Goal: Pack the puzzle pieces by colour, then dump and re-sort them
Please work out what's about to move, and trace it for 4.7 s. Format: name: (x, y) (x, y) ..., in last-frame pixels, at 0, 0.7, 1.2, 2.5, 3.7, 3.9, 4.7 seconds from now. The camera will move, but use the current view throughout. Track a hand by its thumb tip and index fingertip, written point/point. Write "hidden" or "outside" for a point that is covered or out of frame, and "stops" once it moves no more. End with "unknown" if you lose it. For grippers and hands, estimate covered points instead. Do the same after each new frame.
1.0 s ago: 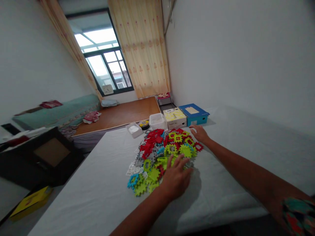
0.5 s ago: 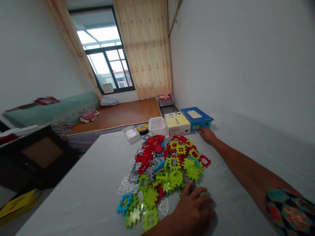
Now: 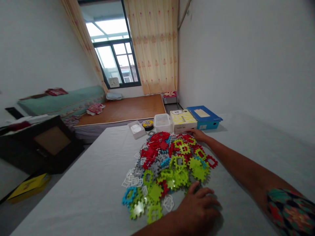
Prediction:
small gray puzzle piece: hidden hidden hidden (180, 176) (219, 139) (213, 134) (205, 129)
left hand: (217, 223)/(219, 216) (188, 178)/(190, 170) (140, 150)/(141, 148) (149, 159)/(151, 157) stops
right hand: (192, 135)/(185, 132) (194, 155)/(188, 148) (200, 152)/(196, 150) (183, 178)/(176, 169) (215, 133)/(214, 133) (217, 133)/(215, 132) (204, 129)/(205, 128)

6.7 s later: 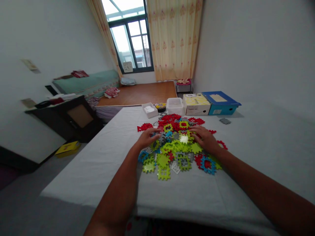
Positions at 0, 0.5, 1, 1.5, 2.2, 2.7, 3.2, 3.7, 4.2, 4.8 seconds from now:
gray square puzzle piece: (163, 138) (168, 134) (191, 124) (231, 124) (227, 121) (224, 119) stops
red square puzzle piece: hidden hidden hidden hidden hidden hidden (205, 123) (239, 124) (234, 129) (239, 140)
left hand: (158, 136)/(159, 131) (163, 134)/(163, 132) (161, 131)/(162, 130) (154, 127)/(154, 127) (148, 126)/(148, 125) (149, 127)/(149, 127) (151, 127)/(151, 128) stops
right hand: (194, 135)/(189, 132) (187, 139)/(182, 134) (197, 127)/(196, 123) (234, 119)/(233, 119) (212, 123)/(211, 120) (199, 130)/(196, 128) (199, 125)/(198, 125) (244, 122)/(245, 122) (227, 132)/(230, 127) (223, 125)/(221, 125)

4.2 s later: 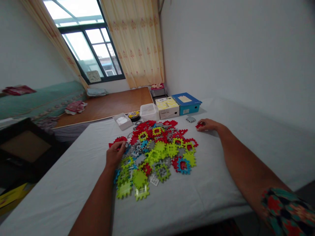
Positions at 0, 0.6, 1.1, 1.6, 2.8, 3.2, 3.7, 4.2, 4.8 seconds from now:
red square puzzle piece: (200, 126) (206, 135) (206, 135) (206, 135) (206, 135) (206, 135) (206, 135) hidden hidden
red frame puzzle piece: (191, 143) (191, 143) (191, 143) (192, 141) (205, 131) (205, 132) (205, 133) hidden hidden
red frame puzzle piece: hidden hidden hidden hidden (191, 131) (192, 132) (208, 127) (205, 133) (202, 134)
right hand: (198, 129)/(199, 124) (193, 123)/(192, 123) (201, 133)/(198, 128) (198, 146)/(189, 138) (207, 136)/(202, 129) (194, 133)/(191, 125) (207, 133)/(202, 122) (207, 140)/(201, 129) (180, 145)/(176, 136)

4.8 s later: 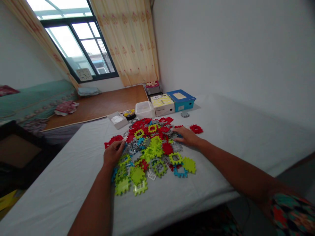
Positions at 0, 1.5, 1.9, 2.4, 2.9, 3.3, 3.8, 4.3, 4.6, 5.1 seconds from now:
gray puzzle piece: hidden hidden (169, 133) (198, 116) (193, 115) stops
small gray puzzle piece: hidden hidden hidden hidden hidden (174, 130) (175, 129) (198, 116) (195, 116) (192, 113)
right hand: (175, 141)/(172, 132) (174, 127)/(173, 123) (171, 135)/(168, 134) (200, 115)/(200, 113) (196, 119)/(195, 115) (178, 136)/(175, 130) (177, 132)/(175, 127) (196, 117)/(197, 115) (199, 119)/(195, 118) (179, 131)/(175, 126)

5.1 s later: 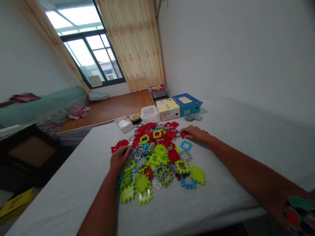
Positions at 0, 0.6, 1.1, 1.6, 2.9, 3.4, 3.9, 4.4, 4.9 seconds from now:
red triangular puzzle piece: (184, 134) (188, 131) (199, 123) (203, 133) hidden hidden hidden hidden hidden
red puzzle piece: hidden hidden hidden hidden (205, 124) (213, 131) (214, 134) stops
red puzzle piece: hidden hidden hidden hidden hidden hidden hidden (171, 135) (196, 122)
left hand: (131, 149)/(132, 148) (120, 150)/(118, 147) (132, 149)/(132, 145) (123, 147)/(123, 144) (123, 149)/(124, 145) (123, 149)/(124, 146) (123, 150)/(125, 147) stops
right hand: (186, 136)/(182, 131) (188, 134)/(186, 129) (198, 126)/(199, 124) (199, 130)/(202, 129) (206, 123)/(208, 124) (212, 129)/(218, 130) (206, 127)/(208, 126) (175, 141)/(170, 135) (197, 120)/(194, 118)

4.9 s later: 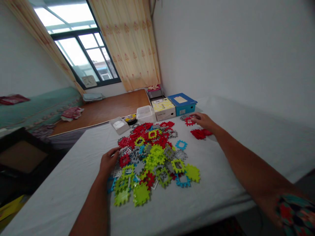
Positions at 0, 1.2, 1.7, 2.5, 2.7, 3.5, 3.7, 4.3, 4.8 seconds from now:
red puzzle piece: (190, 121) (206, 131) stops
gray puzzle piece: hidden (172, 135) (174, 135) (202, 115) (198, 115) (193, 117) (193, 117) (193, 117) hidden
gray frame puzzle piece: hidden hidden hidden hidden hidden hidden (171, 134) (177, 133) (192, 121)
right hand: (191, 120)/(189, 118) (175, 139)/(169, 132) (176, 140)/(173, 131) (201, 116)/(204, 113) (196, 117)/(199, 113) unknown

